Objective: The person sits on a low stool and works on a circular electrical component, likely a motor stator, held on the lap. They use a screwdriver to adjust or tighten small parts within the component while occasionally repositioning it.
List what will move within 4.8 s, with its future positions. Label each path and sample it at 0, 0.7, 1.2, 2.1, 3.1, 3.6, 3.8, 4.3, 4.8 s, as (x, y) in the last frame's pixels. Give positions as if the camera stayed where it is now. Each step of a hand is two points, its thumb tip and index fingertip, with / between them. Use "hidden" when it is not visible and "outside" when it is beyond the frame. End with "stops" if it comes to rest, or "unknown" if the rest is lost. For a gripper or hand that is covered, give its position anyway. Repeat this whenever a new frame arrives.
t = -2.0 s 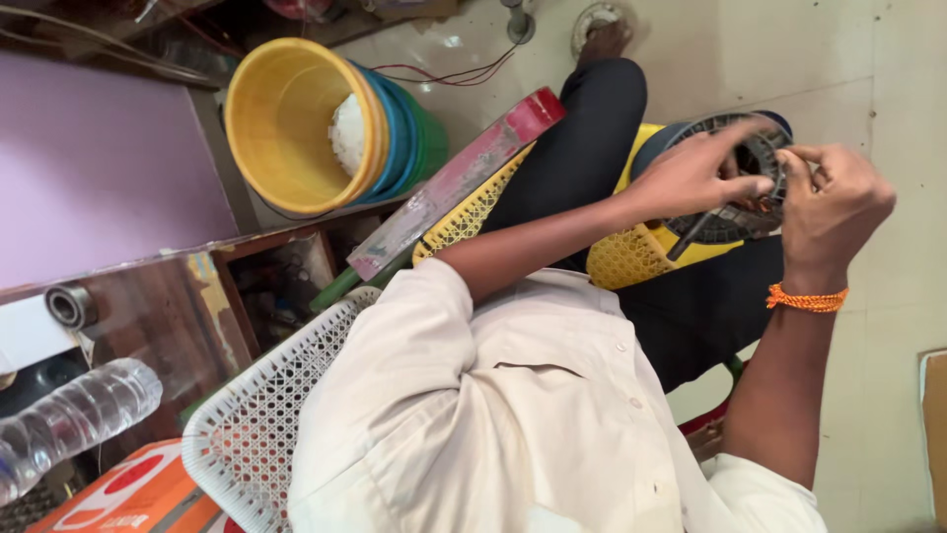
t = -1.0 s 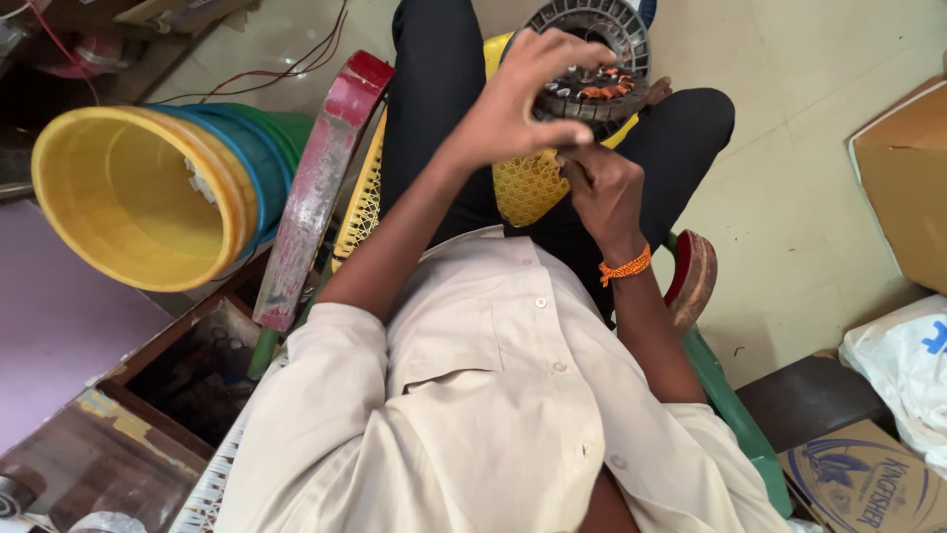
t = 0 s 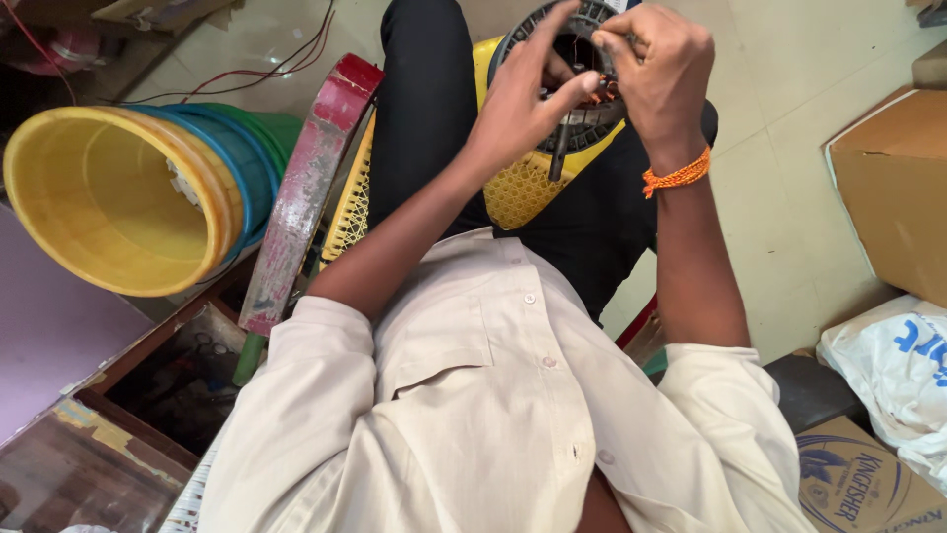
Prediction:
thin copper winding wire: (596, 52) (560, 128) (604, 152) (596, 36) (609, 146) (599, 60) (594, 53) (565, 117) (554, 148)
left hand: (587, 91)/(581, 30) (565, 86)/(570, 83) (563, 121)/(579, 77) (600, 76)/(605, 61) (565, 122)/(578, 82) (571, 125)/(577, 72) (592, 81)/(590, 56) (566, 92)/(575, 81) (577, 118)/(576, 57)
right hand: (609, 32)/(612, 29) (557, 149)/(566, 146) (610, 159)/(616, 156) (604, 10)/(615, 7) (621, 152)/(622, 150) (609, 52)/(619, 53) (597, 31)/(613, 38) (562, 135)/(574, 132) (555, 156)/(560, 154)

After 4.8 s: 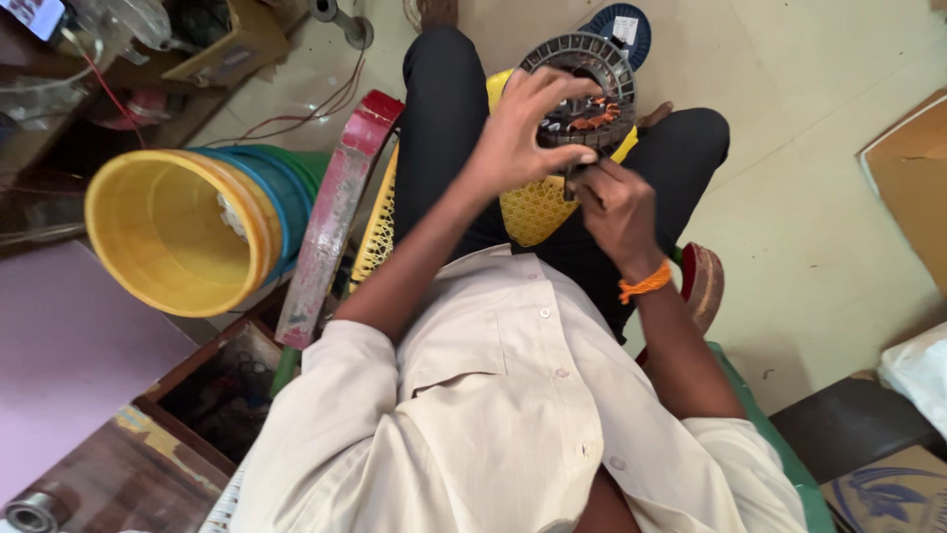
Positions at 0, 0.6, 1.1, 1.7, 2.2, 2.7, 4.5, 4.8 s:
copper-wound stator with shaft: (577, 126) (564, 118) (574, 102) (566, 100) (574, 105) (582, 109) (593, 118) (583, 114)
thin copper winding wire: (571, 175) hidden hidden (569, 100) (568, 128) (605, 159) (584, 172) (611, 130)
left hand: (590, 146)/(586, 92) (557, 132)/(575, 104) (568, 122)/(581, 86) (567, 82)/outside (569, 96)/(593, 33) (595, 133)/(605, 80) (588, 141)/(584, 102) (574, 137)/(576, 102)
right hand: (573, 182)/(577, 180) (598, 108)/(604, 108) (607, 44)/(614, 42) (584, 92)/(590, 83) (573, 143)/(581, 145) (614, 164)/(618, 162) (593, 167)/(602, 171) (625, 125)/(637, 135)

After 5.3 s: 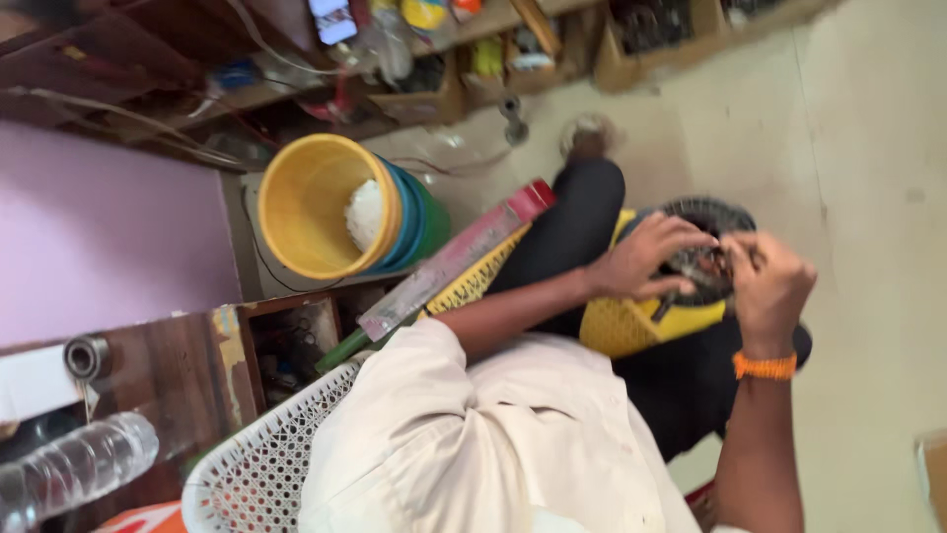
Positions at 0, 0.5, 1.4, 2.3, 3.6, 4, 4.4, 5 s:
copper-wound stator with shaft: (691, 272) (691, 258) (698, 247) (696, 254) stops
thin copper winding wire: (719, 246) (726, 241) (728, 224) (736, 231) stops
right hand: (729, 239)/(737, 243) (738, 234)/(744, 232) (740, 217)/(749, 216) (750, 221)/(758, 230) (746, 226)/(756, 232) (747, 225)/(758, 231) (739, 226)/(749, 229) (747, 226)/(758, 231)

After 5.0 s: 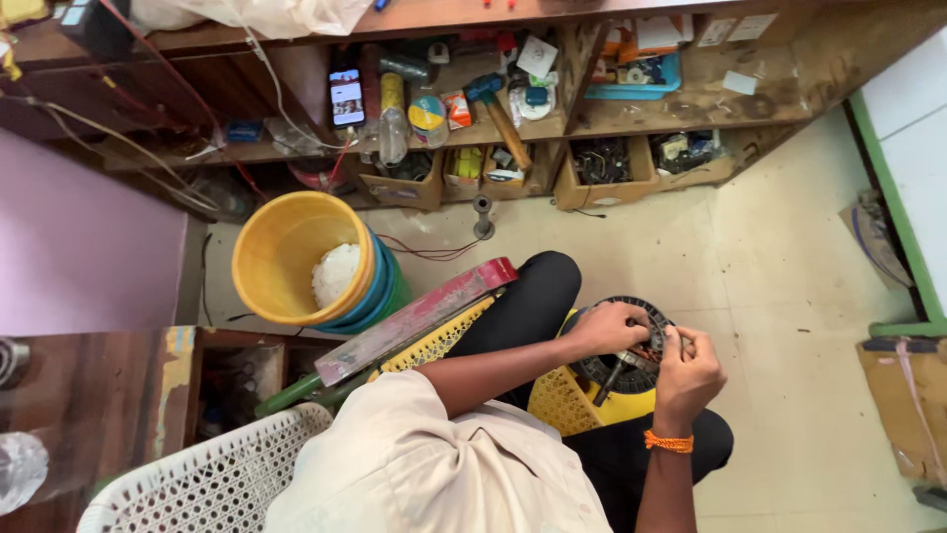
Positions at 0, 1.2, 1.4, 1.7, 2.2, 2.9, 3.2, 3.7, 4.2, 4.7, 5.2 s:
copper-wound stator with shaft: (627, 354) (649, 366) (649, 366) (637, 361) (623, 351) (617, 349) (605, 345) (601, 335) (614, 345) stops
thin copper winding wire: (660, 333) (699, 358) (699, 356) (681, 345) (651, 328) (648, 326) (634, 323) (640, 322) stops
left hand: (644, 334)/(647, 328) (687, 366)/(678, 359) (681, 362)/(677, 355) (658, 354)/(658, 348) (637, 328)/(642, 320) (633, 322)/(629, 317) (614, 316)/(619, 314) (617, 308)/(611, 308) (633, 314)/(621, 316) stops
right hand: (672, 329)/(680, 335) (708, 352)/(716, 356) (704, 353)/(712, 357) (683, 337)/(689, 344) (662, 325)/(671, 334) (664, 325)/(667, 335) (649, 323)/(653, 333) (644, 317)/(646, 328) (663, 321)/(668, 330) stops

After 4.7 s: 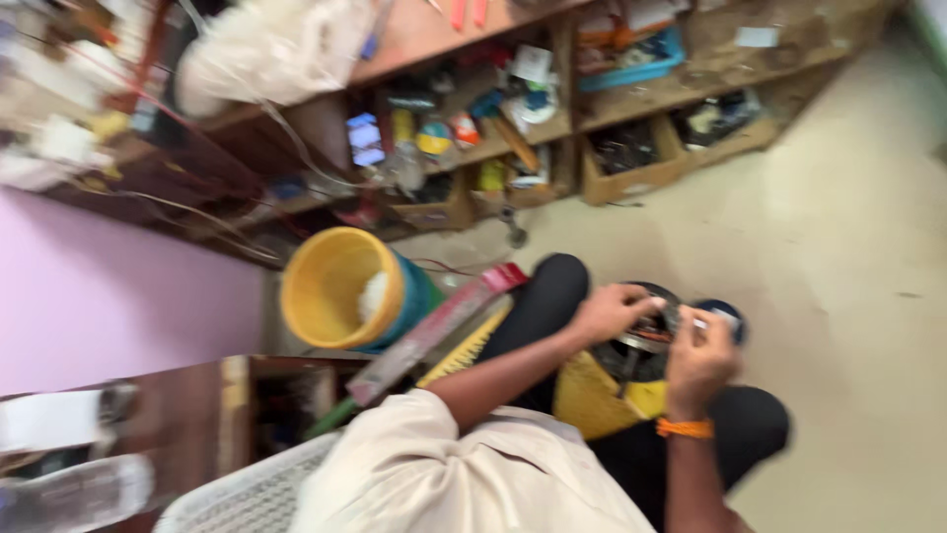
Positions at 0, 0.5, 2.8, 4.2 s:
thin copper winding wire: (669, 308) (667, 306) (678, 322) (696, 321)
right hand: (686, 307)/(691, 319) (680, 308)/(688, 313) (686, 313)/(694, 319) (699, 300)/(706, 306)

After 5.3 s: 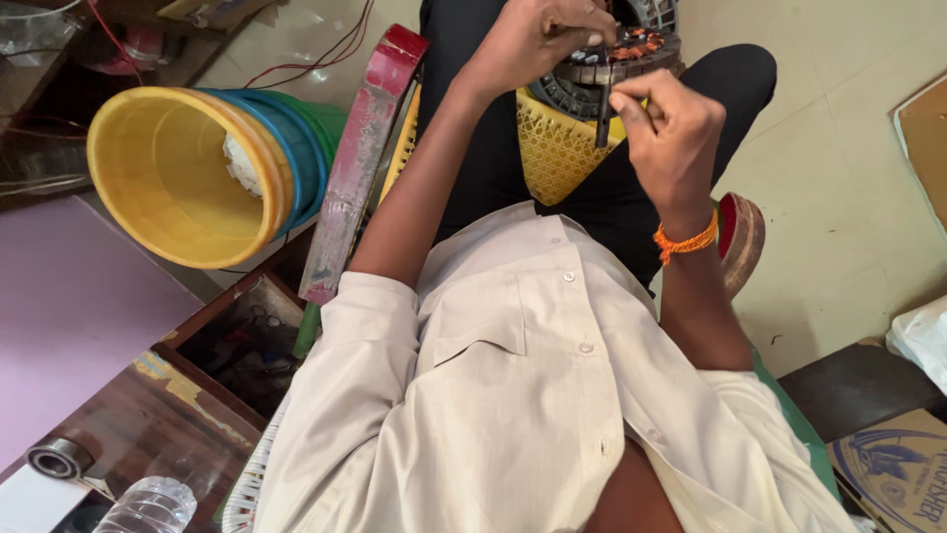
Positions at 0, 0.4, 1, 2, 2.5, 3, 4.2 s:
thin copper winding wire: (610, 80) (603, 96) (587, 118) (633, 30) (626, 8) outside (654, 57)
left hand: (602, 41)/(610, 32) (608, 41)/(617, 39) (598, 80)/(609, 37) (608, 78)/(607, 42) (608, 80)/(607, 41) (618, 17)/outside (602, 82)/(616, 44)
right hand: (617, 94)/(626, 91) (604, 120)/(608, 116) (593, 136)/(587, 126) (644, 25)/(654, 26) outside outside (666, 52)/(678, 57)

